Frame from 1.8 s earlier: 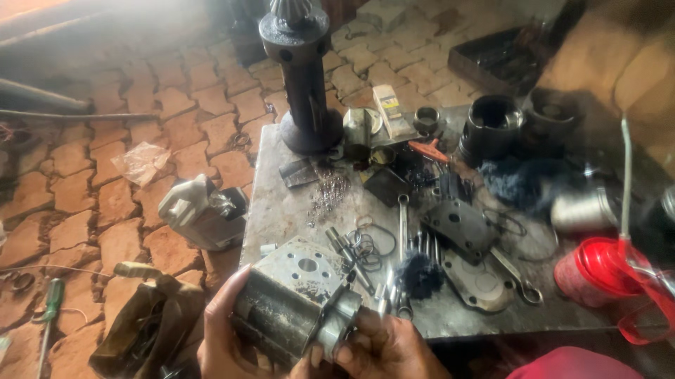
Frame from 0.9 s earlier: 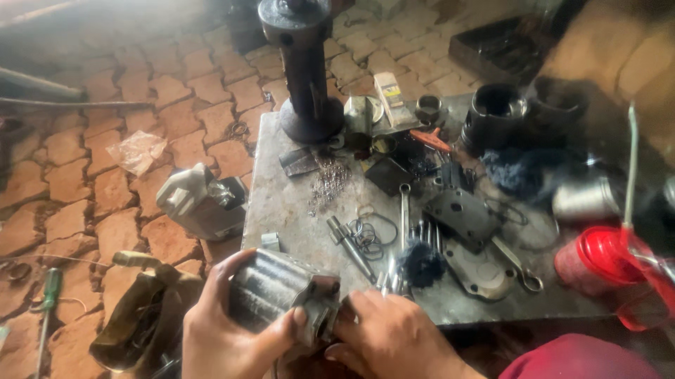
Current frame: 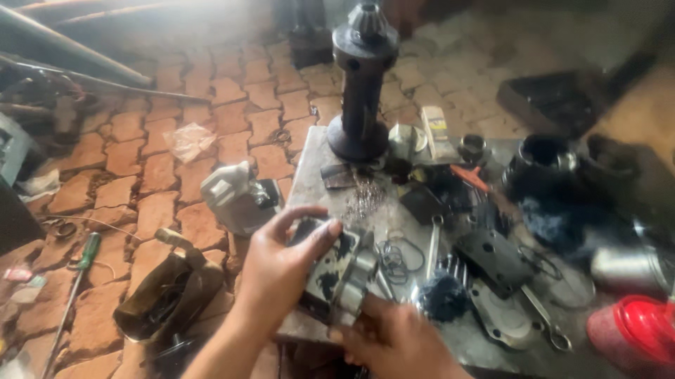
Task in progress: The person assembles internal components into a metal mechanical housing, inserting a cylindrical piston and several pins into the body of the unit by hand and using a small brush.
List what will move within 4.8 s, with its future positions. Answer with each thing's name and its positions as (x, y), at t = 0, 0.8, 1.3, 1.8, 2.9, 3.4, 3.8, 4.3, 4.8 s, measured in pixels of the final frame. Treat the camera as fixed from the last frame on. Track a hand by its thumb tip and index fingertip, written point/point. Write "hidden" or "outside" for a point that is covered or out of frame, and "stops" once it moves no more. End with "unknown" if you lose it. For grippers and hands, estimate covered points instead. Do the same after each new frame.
metal gear pump housing: (327, 272) (307, 233) (295, 230) (306, 247) (290, 245) (308, 253) (306, 255) stops
silver cylindrical bushing: (350, 299) (401, 233) (344, 310) (338, 299) stops
silver cylindrical bushing: (364, 265) (343, 226) (328, 220) (348, 244) (365, 253) (374, 255) (356, 252) (347, 255) (345, 255)
left hand: (333, 231)/(327, 222) (305, 191)/(306, 186) (286, 186)/(287, 182) (306, 208)/(304, 200) (261, 200)/(266, 196) (289, 209)/(289, 203) (293, 212)/(292, 204) stops
right hand: (339, 335)/(345, 317) (367, 260)/(380, 231) (334, 328)/(348, 312) (331, 282)/(335, 261) (351, 274)/(350, 250) (357, 275)/(360, 250) (352, 276)/(350, 255) (345, 283)/(347, 267) (342, 280)/(344, 264)

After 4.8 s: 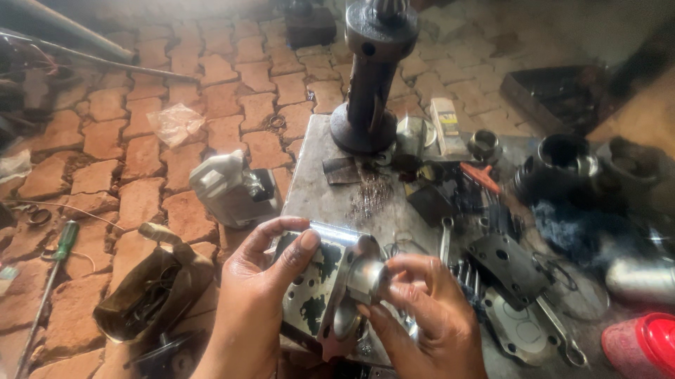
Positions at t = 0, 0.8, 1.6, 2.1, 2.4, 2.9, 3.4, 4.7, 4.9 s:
metal gear pump housing: (322, 287) (323, 293) (311, 278) (317, 274) (327, 282) (333, 285) (331, 286) (299, 256) (287, 254)
silver cylindrical bushing: (367, 280) (367, 285) (343, 255) (345, 251) (363, 262) (368, 264) (364, 266) (308, 227) (291, 227)
left hand: (309, 240)/(307, 226) (310, 245)/(308, 230) (275, 225)/(285, 218) (264, 219)/(281, 214) (296, 229)/(301, 221) (305, 231)/(308, 222) (301, 236)/(305, 226) (234, 218)/(273, 215) (257, 236)/(272, 212)
right hand: (364, 311)/(366, 291) (364, 314)/(364, 292) (384, 311)/(394, 276) (368, 306)/(390, 251) (364, 300)/(376, 277) (367, 291)/(379, 272) (364, 293)/(380, 271) (368, 314)/(374, 286) (365, 352)/(361, 321)

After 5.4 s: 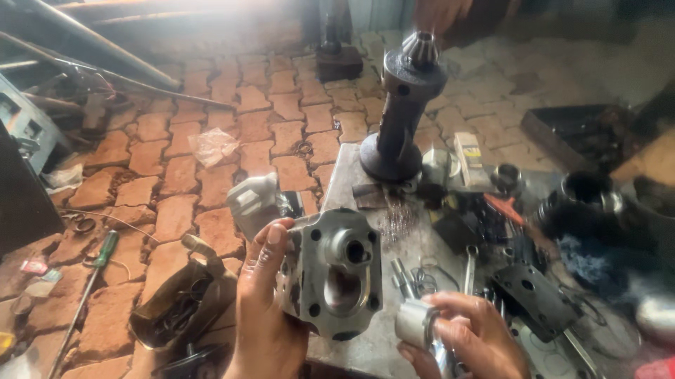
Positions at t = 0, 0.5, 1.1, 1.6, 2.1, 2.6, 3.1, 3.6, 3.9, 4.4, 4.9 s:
metal gear pump housing: (331, 274) (353, 293) (359, 298) (354, 298) (347, 286) (339, 288) (365, 305) (371, 311) stops
silver cylindrical bushing: (416, 323) (401, 329) (394, 331) (388, 330) (413, 316) (375, 351) hidden hidden hidden hidden hidden
silver cylindrical bushing: (351, 248) (388, 277) (396, 285) (392, 285) (374, 266) (373, 269) (403, 290) (407, 293) (405, 292) (411, 294) (411, 292)
left hand: (267, 227)/(289, 226) (316, 245)/(324, 236) (325, 249)/(330, 239) (324, 250)/(328, 240) (299, 235)/(312, 229) (306, 241)/(309, 233) (355, 263)/(348, 252) (360, 265)/(354, 257) stops
right hand: (399, 340)/(418, 323) (386, 355)/(404, 330) (381, 356)/(397, 332) (382, 356)/(394, 333) (401, 340)/(414, 318) (369, 356)/(375, 331) (391, 322)/(401, 294) (393, 313)/(393, 289) (393, 316)/(404, 289) (405, 318)/(418, 293) (402, 319)/(406, 295)

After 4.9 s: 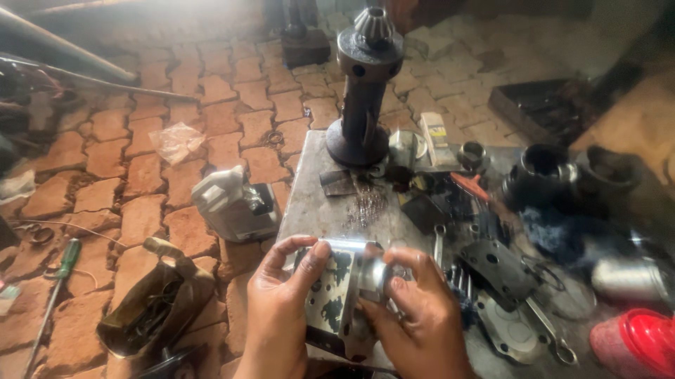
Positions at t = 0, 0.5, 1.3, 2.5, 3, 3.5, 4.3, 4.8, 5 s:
silver cylindrical bushing: (373, 276) (373, 280) (370, 276) (378, 279) (366, 282) (366, 281) (364, 283) (365, 287) (363, 288)
left hand: (322, 251)/(317, 242) (317, 254)/(313, 244) (314, 250)/(309, 242) (308, 247)/(302, 240) (309, 249)/(306, 244) (309, 248)/(305, 242) (310, 247)/(302, 239) (311, 254)/(303, 245) (308, 256)/(301, 247)
right hand: (366, 304)/(369, 280) (365, 299)/(376, 276) (359, 298)/(370, 275) (361, 303)/(364, 288) (358, 308)/(371, 286) (358, 307)/(371, 288) (358, 306)/(371, 289) stops

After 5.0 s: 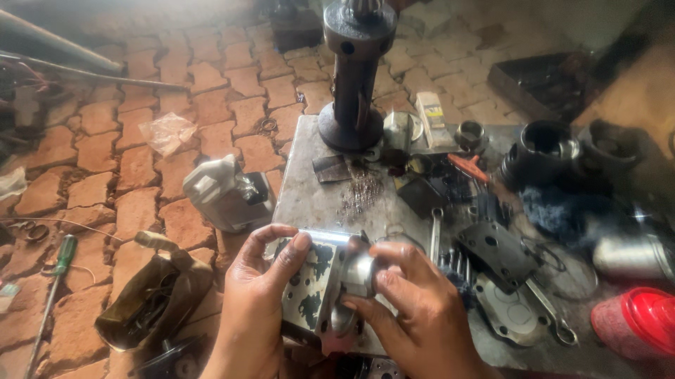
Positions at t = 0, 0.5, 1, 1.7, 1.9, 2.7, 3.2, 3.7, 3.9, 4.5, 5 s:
metal gear pump housing: (317, 288) (316, 284) (317, 285) (319, 285) (317, 285) (323, 287) (316, 290) (295, 281) (293, 280) (312, 277) (315, 281)
silver cylindrical bushing: (358, 274) (356, 270) (358, 270) (358, 266) (353, 266) (347, 268) (331, 272) (315, 258) (312, 257) (348, 255) (352, 262)
left hand: (300, 242)/(293, 234) (296, 236)/(291, 229) (300, 239)/(293, 230) (300, 236)/(297, 231) (292, 234)/(292, 229) (322, 267)/(301, 220) (256, 228)/(285, 225) (232, 232)/(257, 222) (229, 224)/(248, 218) (270, 222)/(276, 219) (276, 227)/(281, 221)
right hand: (353, 299)/(367, 279) (354, 292)/(363, 274) (353, 293)/(360, 268) (350, 290)/(357, 265) (346, 297)/(358, 270) (355, 315)/(385, 256) (378, 266)/(375, 257) (352, 329)/(349, 293) (350, 324)/(349, 303) (353, 333)/(355, 306) (350, 336)/(352, 310)

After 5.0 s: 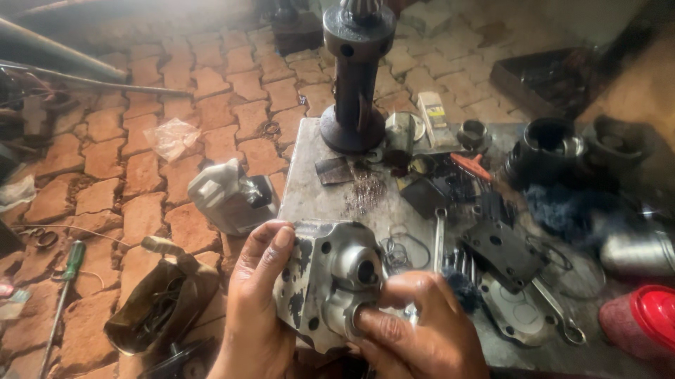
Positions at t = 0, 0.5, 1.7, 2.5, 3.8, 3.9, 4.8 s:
right hand: (358, 341)/(359, 315) (357, 340)/(360, 314) (354, 341)/(363, 298) (360, 330)/(364, 300) (347, 338)/(361, 318) (347, 338)/(365, 316) (342, 337)/(365, 302)

